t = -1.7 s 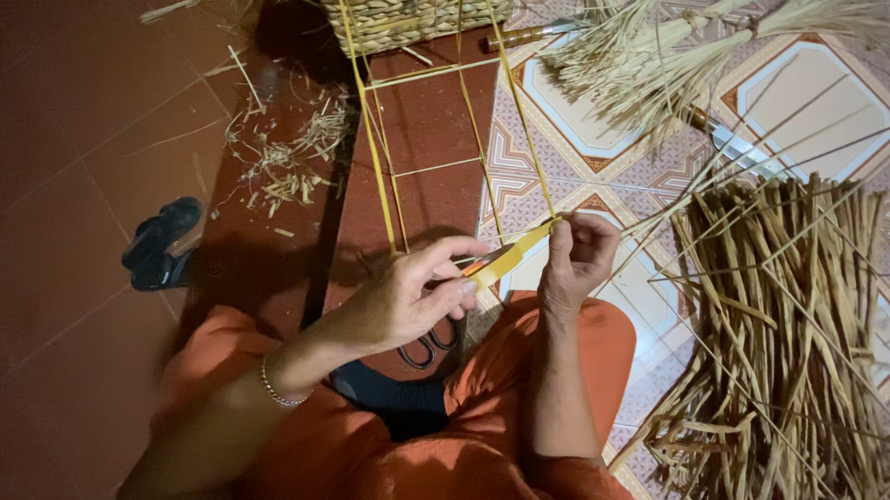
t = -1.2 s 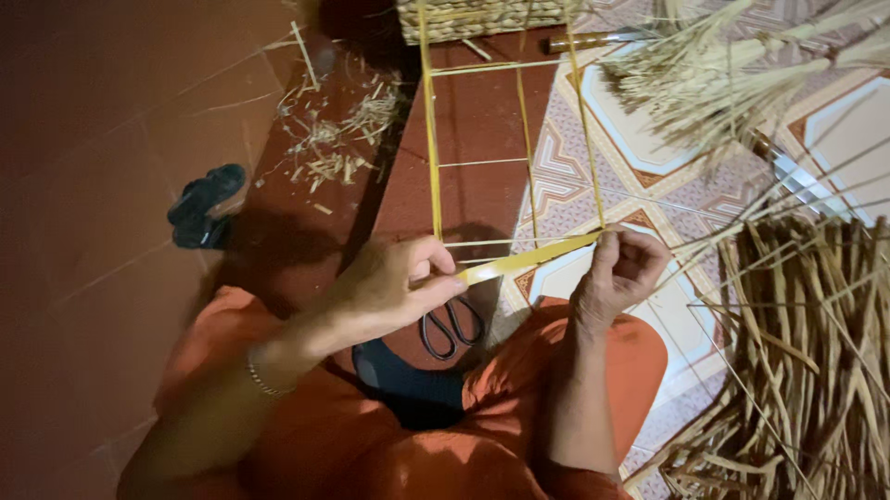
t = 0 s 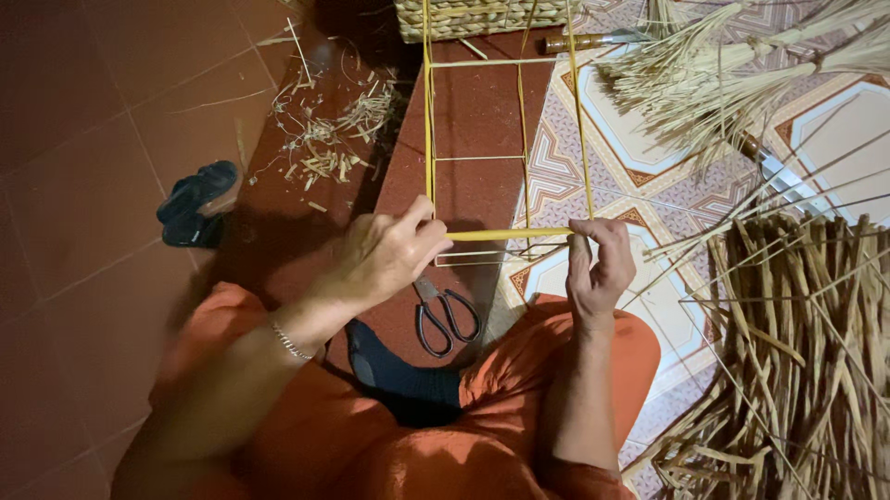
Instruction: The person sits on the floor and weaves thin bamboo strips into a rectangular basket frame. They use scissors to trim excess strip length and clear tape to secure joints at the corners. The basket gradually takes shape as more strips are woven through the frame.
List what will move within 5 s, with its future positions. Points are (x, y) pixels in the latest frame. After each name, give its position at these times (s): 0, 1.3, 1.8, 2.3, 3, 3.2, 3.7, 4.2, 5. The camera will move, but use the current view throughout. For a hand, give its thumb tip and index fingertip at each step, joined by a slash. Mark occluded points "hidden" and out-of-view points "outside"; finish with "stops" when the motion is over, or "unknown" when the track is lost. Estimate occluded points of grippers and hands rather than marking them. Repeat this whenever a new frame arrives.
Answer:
left hand: (448, 240)/(432, 241) (484, 267)/(476, 264) (483, 267)/(474, 267) (487, 269)/(469, 265) (488, 273)/(472, 270) (488, 272)/(472, 267) (488, 267)/(473, 265) (490, 265)/(476, 268) (486, 261)/(471, 259)
right hand: (580, 233)/(581, 225) (606, 233)/(597, 214) (620, 223)/(593, 220) (570, 236)/(555, 217) (601, 229)/(585, 207) (633, 229)/(597, 218) (643, 221)/(633, 227) (655, 212)/(632, 225) (545, 274)/(540, 275)

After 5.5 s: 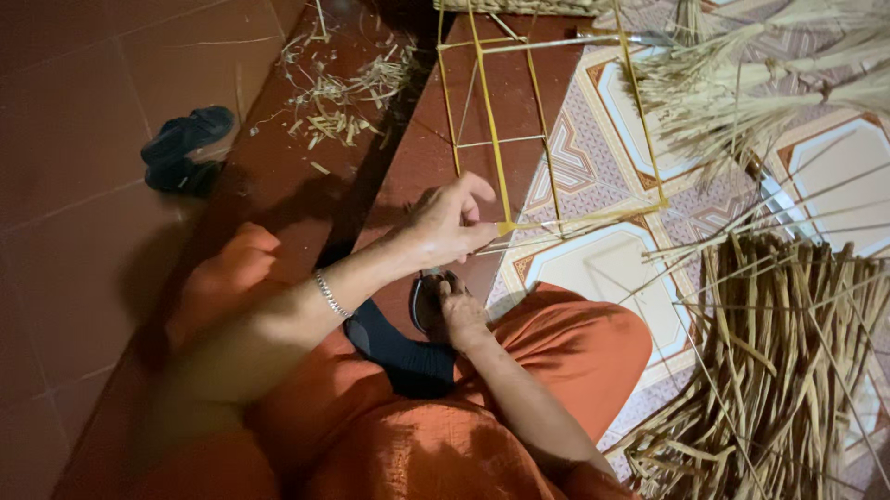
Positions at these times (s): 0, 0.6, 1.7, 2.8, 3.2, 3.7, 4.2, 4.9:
black-handled scissors: (428, 289) (444, 288) (519, 335) (489, 289) (476, 290) (492, 282) (432, 313) (441, 318)
left hand: (488, 231)/(484, 203) (500, 226)/(482, 229) (491, 217)/(484, 218) (486, 226)/(481, 228) (486, 225)/(479, 229) (479, 241)/(472, 248) (483, 255)/(476, 254) (500, 263)/(491, 258)
right hand: (451, 304)/(447, 287) (450, 309)/(464, 271) (546, 352)/(519, 326) (520, 305)/(493, 269) (520, 309)/(489, 271) (509, 292)/(495, 265) (435, 317)/(446, 281) (427, 301)/(429, 279)

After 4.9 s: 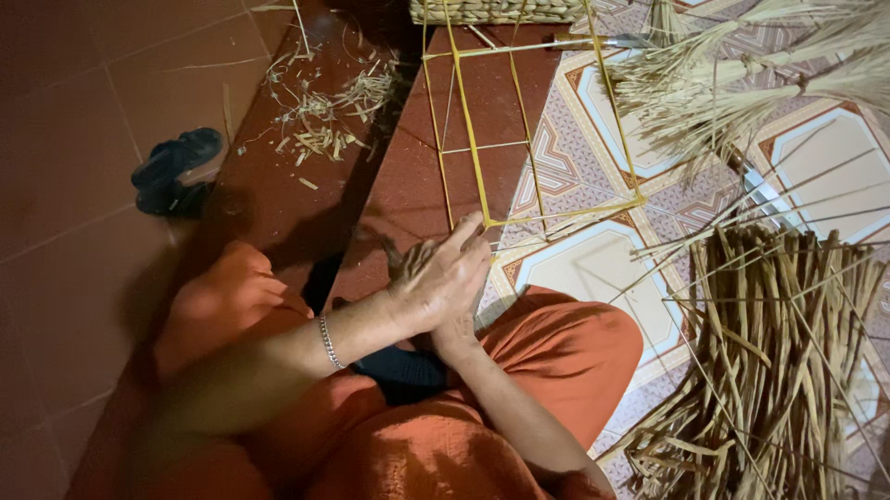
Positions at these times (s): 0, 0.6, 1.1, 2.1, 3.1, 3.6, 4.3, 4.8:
rectangular wire basket frame: (521, 108) (515, 116) (521, 145) (544, 67) (547, 53) (547, 53) (547, 53) (550, 21)
roll of yellow tape: hidden hidden (434, 207) (400, 220) (458, 233) (485, 239) (555, 189) (561, 106)
left hand: (482, 262)/(472, 258) (486, 253)/(478, 254) (407, 139)/(414, 149) (401, 173)/(411, 170) (492, 246)/(504, 241) (504, 243)/(509, 225) (515, 223)/(541, 188) (599, 115)/(611, 86)
right hand: (415, 306)/(416, 284) (548, 265)/(581, 253) (579, 296)/(560, 295) (721, 4)/(680, 48) (510, 246)/(520, 234) (525, 239)/(525, 236) (666, 138)/(668, 141) (702, 61)/(706, 65)

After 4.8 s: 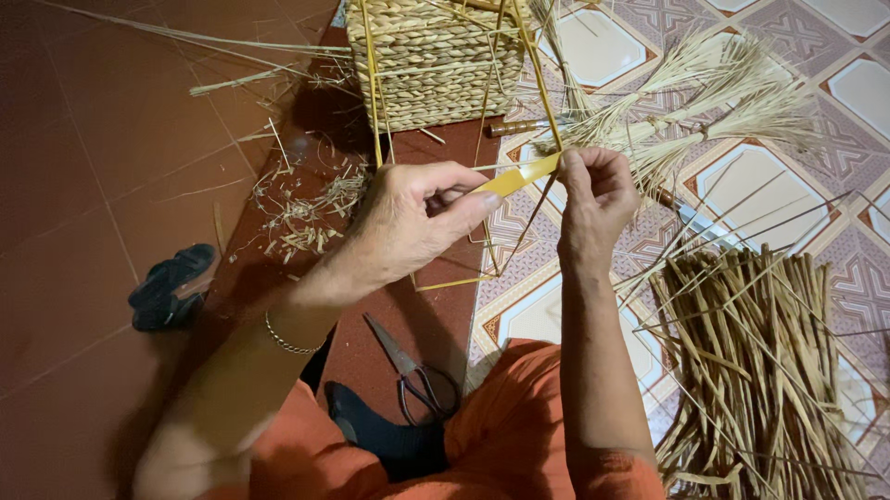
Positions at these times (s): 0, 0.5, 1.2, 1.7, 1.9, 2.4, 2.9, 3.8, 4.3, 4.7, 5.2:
roll of yellow tape: (466, 199) (467, 196) hidden hidden hidden (290, 194) hidden hidden hidden hidden hidden
left hand: (491, 200)/(497, 181) (459, 190)/(472, 182) (376, 177)/(349, 178) (380, 165)/(393, 157) (375, 170)/(390, 165) (384, 162)/(386, 168) (419, 176)/(403, 176) (423, 178)/(414, 177) stops
right hand: (572, 154)/(576, 156) (570, 150)/(599, 142) (566, 152)/(590, 152) (562, 152)/(563, 145) (564, 153)/(551, 143) (542, 144)/(548, 142) (557, 137)/(568, 140) (499, 142)/(501, 128) (569, 144)/(604, 100) (575, 146)/(583, 128) (578, 126)/(570, 140)

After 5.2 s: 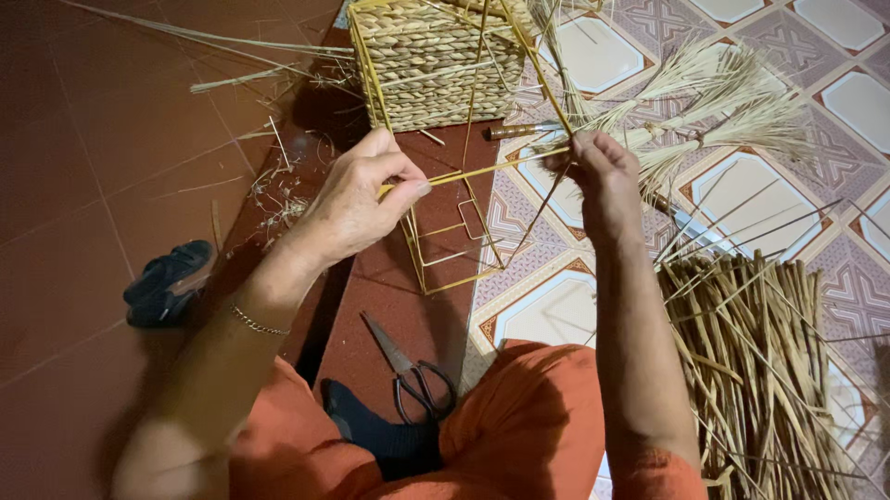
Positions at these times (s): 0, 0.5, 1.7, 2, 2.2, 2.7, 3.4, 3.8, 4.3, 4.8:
rectangular wire basket frame: (462, 142) (464, 147) (443, 139) (437, 142) (435, 144) (422, 158) (384, 174) (368, 197) (366, 184) (346, 171)
black-handled scissors: (407, 371) (407, 371) (407, 371) (407, 371) (407, 371) (407, 371) (407, 371) (415, 366) (417, 357) (476, 359)
right hand: (577, 136)/(568, 150) (585, 137)/(576, 161) (572, 137)/(575, 154) (576, 145)/(570, 123) (583, 145)/(569, 124) (582, 167)/(578, 140) (478, 343)/(470, 298) (428, 392)/(435, 365) (432, 377)/(442, 350) (514, 364)/(485, 338)

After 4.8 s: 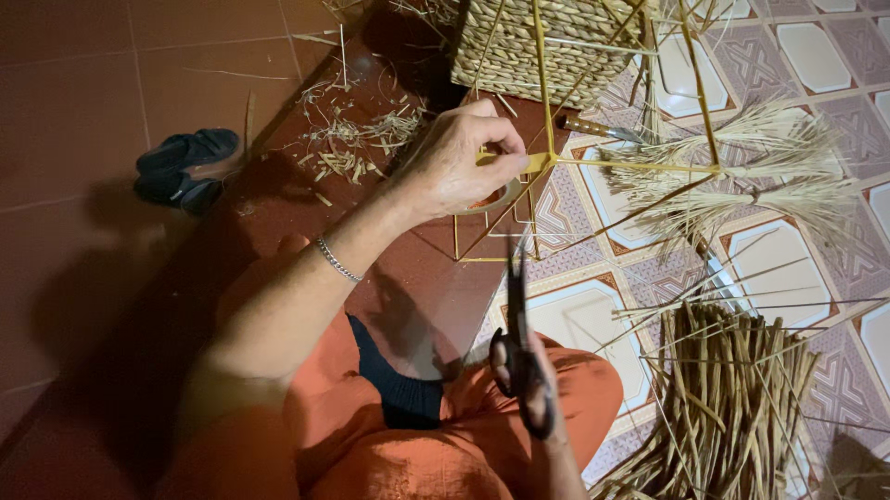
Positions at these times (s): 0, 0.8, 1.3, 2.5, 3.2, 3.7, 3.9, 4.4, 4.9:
rectangular wire basket frame: (584, 132) (580, 131) (583, 126) (584, 108) stops
roll of yellow tape: (487, 181) (484, 187) (483, 188) (437, 226) (455, 229) (457, 187) (468, 133) (478, 46) (467, 44)
black-handled scissors: (519, 347) (544, 258) (539, 250) (423, 312) (434, 308) stops
left hand: (521, 163)/(509, 162) (520, 165)/(509, 166) (516, 166)/(504, 171) (478, 207)/(483, 203) (488, 217)/(495, 214) (459, 217)/(475, 127) (418, 170)/(431, 157) outside (534, 11)/outside
right hand: (540, 359)/(508, 325) (574, 265)/(528, 289) (545, 268)/(519, 261) (433, 330)/(432, 306) (517, 224)/(519, 226) (534, 172)/(536, 181) (581, 106)/(581, 109) (682, 4)/outside (674, 33)/(689, 28)

